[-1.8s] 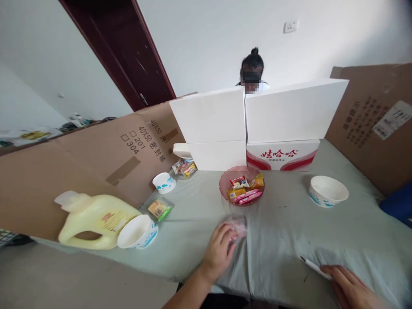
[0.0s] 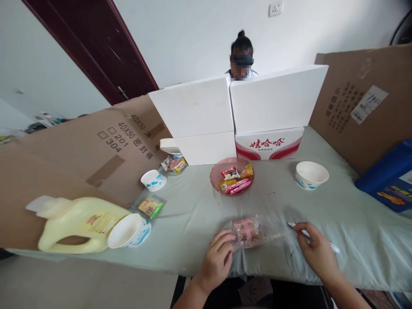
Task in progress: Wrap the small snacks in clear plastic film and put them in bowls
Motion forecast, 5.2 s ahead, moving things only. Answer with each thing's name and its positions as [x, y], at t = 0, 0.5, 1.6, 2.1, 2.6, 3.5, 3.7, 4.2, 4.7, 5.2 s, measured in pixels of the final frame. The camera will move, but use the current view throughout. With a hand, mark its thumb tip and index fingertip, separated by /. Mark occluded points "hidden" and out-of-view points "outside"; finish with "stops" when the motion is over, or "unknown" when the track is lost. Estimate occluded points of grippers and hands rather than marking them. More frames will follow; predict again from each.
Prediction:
white utility knife: [313, 238] [322, 241] stops
pink snack packet: [247, 231] [249, 235] [244, 231] [213, 175] [226, 175] stops
clear plastic film: [251, 232] [244, 242] [238, 253] [235, 240] [239, 232] [252, 242] [255, 242] [253, 241] [252, 234] [257, 237]
left hand: [227, 249]/[234, 254] [244, 270]/[251, 266] [241, 237]/[237, 231] [214, 180]/[207, 179] [263, 252]/[267, 242] [230, 276]/[231, 245] [226, 281]/[228, 272] [222, 234]/[221, 234] [224, 227]/[225, 217] [255, 245]/[257, 223]
right hand: [299, 231]/[294, 230] [270, 253]/[264, 255] [270, 236]/[260, 226] [269, 237]/[260, 227] [270, 239]/[261, 228] [278, 270]/[269, 238] [290, 288]/[285, 282] [285, 234]/[285, 236] [282, 223]/[282, 221] [267, 229]/[262, 215]

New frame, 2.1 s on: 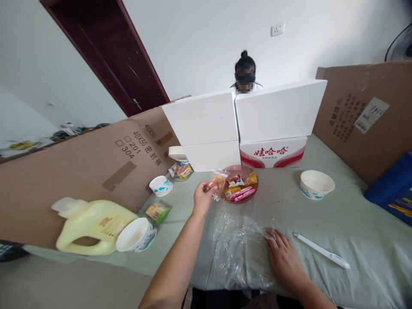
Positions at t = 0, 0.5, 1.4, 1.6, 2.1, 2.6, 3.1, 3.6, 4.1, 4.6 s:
pink snack packet: [218, 182] [230, 182] stops
clear plastic film: [238, 249] [243, 241] [256, 251] [259, 252] [257, 250] [256, 243] [261, 246] [254, 245] [258, 240] [256, 233]
left hand: [218, 186]/[212, 185] [267, 263]/[271, 252] [233, 286]/[235, 254] [229, 292]/[232, 282] [226, 242]/[225, 242] [227, 234]/[229, 224] [259, 255]/[261, 232] [227, 244]/[228, 229] [218, 253]/[224, 255] [221, 226]/[225, 224]
right hand: [273, 247]/[264, 236] [275, 250]/[265, 238] [283, 283]/[274, 249] [296, 303]/[290, 296] [290, 245]/[290, 247] [286, 233]/[286, 231] [271, 238]/[266, 224] [281, 254]/[282, 231] [299, 258]/[293, 259] [290, 228]/[289, 231]

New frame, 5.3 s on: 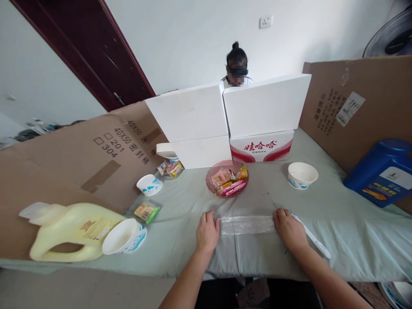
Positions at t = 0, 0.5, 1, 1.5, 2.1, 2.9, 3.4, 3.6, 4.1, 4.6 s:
clear plastic film: [247, 225] [255, 220] [251, 224] [247, 235] [243, 237] [245, 246] [247, 247] [247, 247] [246, 245] [239, 230]
left hand: [217, 218]/[216, 213] [256, 247]/[251, 222] [253, 246]/[249, 225] [256, 252]/[260, 248] [233, 226]/[233, 230] [246, 243]/[249, 228] [248, 247]/[250, 236] [247, 245]/[250, 230] [244, 243]/[248, 223] [233, 237]/[234, 214]
right hand: [276, 214]/[277, 215] [271, 220]/[272, 206] [280, 226]/[274, 217] [264, 255]/[259, 229] [253, 241]/[248, 228] [253, 263]/[248, 264] [258, 268]/[254, 274] [252, 254]/[249, 260] [253, 263]/[252, 268] unknown

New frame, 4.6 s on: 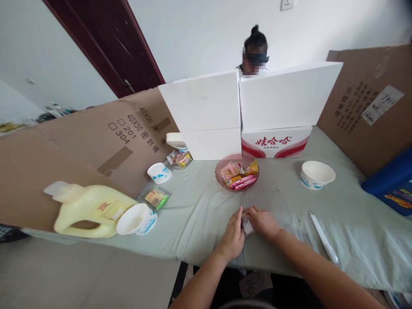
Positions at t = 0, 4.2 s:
left hand: [240, 231]/[242, 209] [193, 169]/[190, 169]

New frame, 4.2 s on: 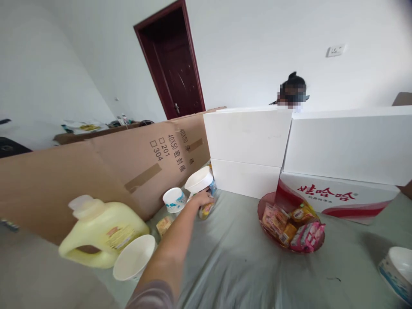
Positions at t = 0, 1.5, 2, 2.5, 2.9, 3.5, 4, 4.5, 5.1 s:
white rectangular plastic container: [199, 179] [128, 256] [129, 261] stops
yellow snack packet: [207, 209] [211, 235] [215, 228] outside outside outside outside outside outside
clear plastic film: [207, 209] [211, 235] [215, 229] outside outside outside outside outside outside
left hand: [215, 201]/[211, 199] [139, 281]/[146, 261] [221, 235]/[208, 214] outside/[279, 301] [243, 292]/[249, 283] outside outside outside outside

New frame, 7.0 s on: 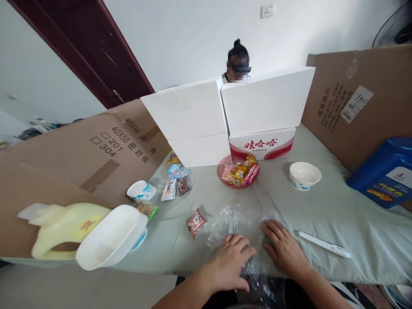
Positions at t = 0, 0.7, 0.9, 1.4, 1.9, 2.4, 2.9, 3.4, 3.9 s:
clear plastic film: [246, 233] [247, 244] [251, 246] [253, 236] [247, 234] [248, 235] stops
left hand: [253, 292]/[257, 255] [218, 269]/[221, 262] [211, 257]/[213, 257] [223, 237]/[221, 227] [229, 226]/[225, 226] [227, 230]/[232, 228] [246, 262]/[246, 241] [231, 245]/[232, 235] [225, 257]/[228, 241]
right hand: [266, 241]/[263, 228] [281, 282]/[269, 274] [287, 261]/[282, 259] [285, 240]/[288, 227] [269, 236]/[268, 219] [268, 237]/[268, 220] [272, 239]/[267, 223] [274, 262]/[266, 237] [286, 263]/[277, 250]

